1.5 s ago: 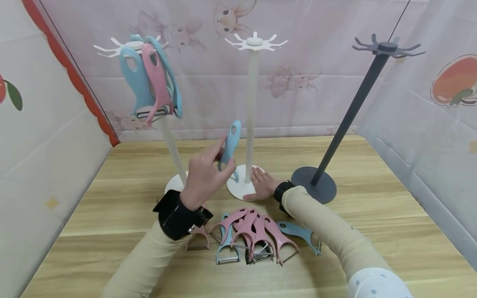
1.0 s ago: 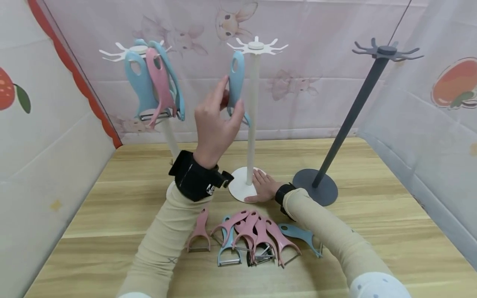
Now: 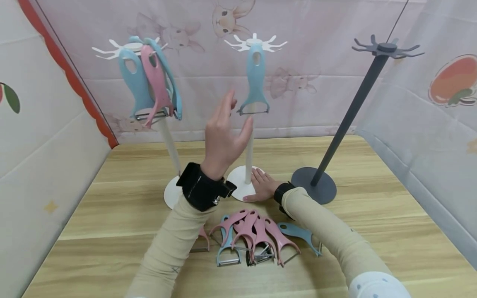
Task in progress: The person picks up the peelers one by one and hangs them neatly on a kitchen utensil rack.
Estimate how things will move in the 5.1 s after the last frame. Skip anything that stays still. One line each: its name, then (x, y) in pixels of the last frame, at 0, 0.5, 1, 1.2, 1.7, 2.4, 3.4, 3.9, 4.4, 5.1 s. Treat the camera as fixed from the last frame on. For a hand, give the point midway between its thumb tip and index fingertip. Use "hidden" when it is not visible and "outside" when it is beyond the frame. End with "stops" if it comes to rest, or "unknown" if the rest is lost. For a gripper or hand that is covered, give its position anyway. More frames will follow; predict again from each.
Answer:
pink peeler: (203, 238) (203, 238) (203, 238) (203, 238) (203, 243) (213, 195) (228, 77) (239, 75) stops
left hand: (239, 104) (222, 150) (214, 201) (208, 215) (202, 226) (209, 188) (226, 77) (233, 80) (225, 116) (226, 185)

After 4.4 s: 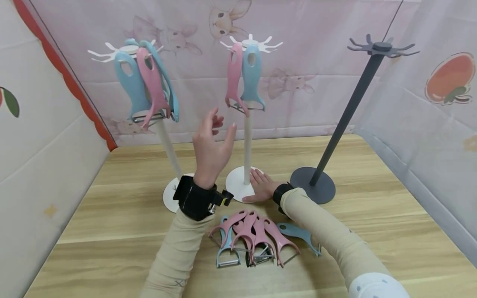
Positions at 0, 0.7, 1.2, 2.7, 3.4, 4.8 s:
pink peeler: (228, 222) (228, 222) (233, 220) (216, 129) (211, 68) (227, 74)
left hand: (223, 117) (224, 186) (229, 216) (212, 131) (208, 73) (227, 155)

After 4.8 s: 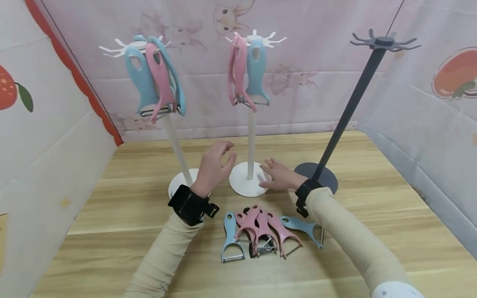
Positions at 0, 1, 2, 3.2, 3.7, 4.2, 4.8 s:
blue peeler: (303, 227) (303, 227) (298, 225) (287, 74) (271, 73) stops
left hand: (231, 150) (239, 180) unknown
right hand: (257, 174) (289, 201) (300, 226) (279, 82) (268, 78) (280, 101) (269, 192)

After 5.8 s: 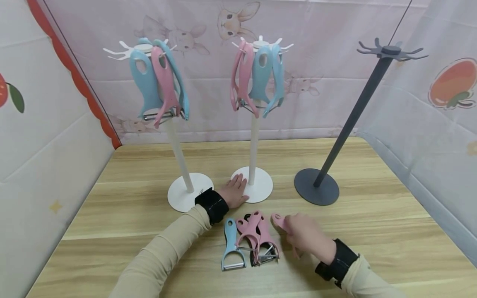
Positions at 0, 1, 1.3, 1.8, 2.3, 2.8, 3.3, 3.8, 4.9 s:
pink peeler: (285, 227) (301, 93) (298, 72) (285, 75) stops
right hand: (284, 233) (298, 92) (293, 71) (282, 70) (290, 83) (288, 121) (281, 170) (288, 190) (311, 184)

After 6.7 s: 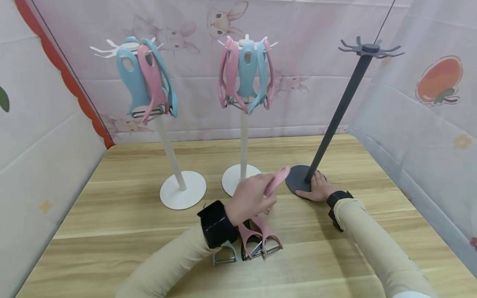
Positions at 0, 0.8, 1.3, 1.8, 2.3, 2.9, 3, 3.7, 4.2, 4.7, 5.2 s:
pink peeler: (274, 184) (336, 95) (355, 75) (368, 78) (364, 82) stops
pink peeler: (247, 236) (247, 236) (247, 236) (247, 236) (247, 236) (247, 236) (247, 236) (248, 236) (250, 231) (248, 226) (246, 216)
left hand: (271, 189) (328, 103) (348, 84) (359, 90) (323, 145) (265, 206) (257, 208) (247, 227) (249, 229) (247, 229) (249, 220)

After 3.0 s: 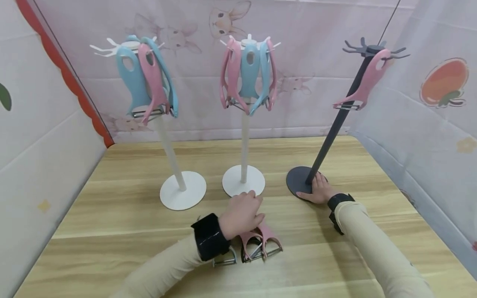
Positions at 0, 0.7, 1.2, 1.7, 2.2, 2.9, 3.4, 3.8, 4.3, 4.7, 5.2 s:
pink peeler: (248, 238) (248, 238) (250, 233) (248, 227) (246, 217) (289, 154) (332, 87) (349, 73) (355, 80) (351, 84) (351, 84)
left hand: (257, 209) (247, 229) (249, 231) (247, 231) (249, 222) (286, 164) (329, 103) (344, 90) (339, 102) (317, 126) (284, 168)

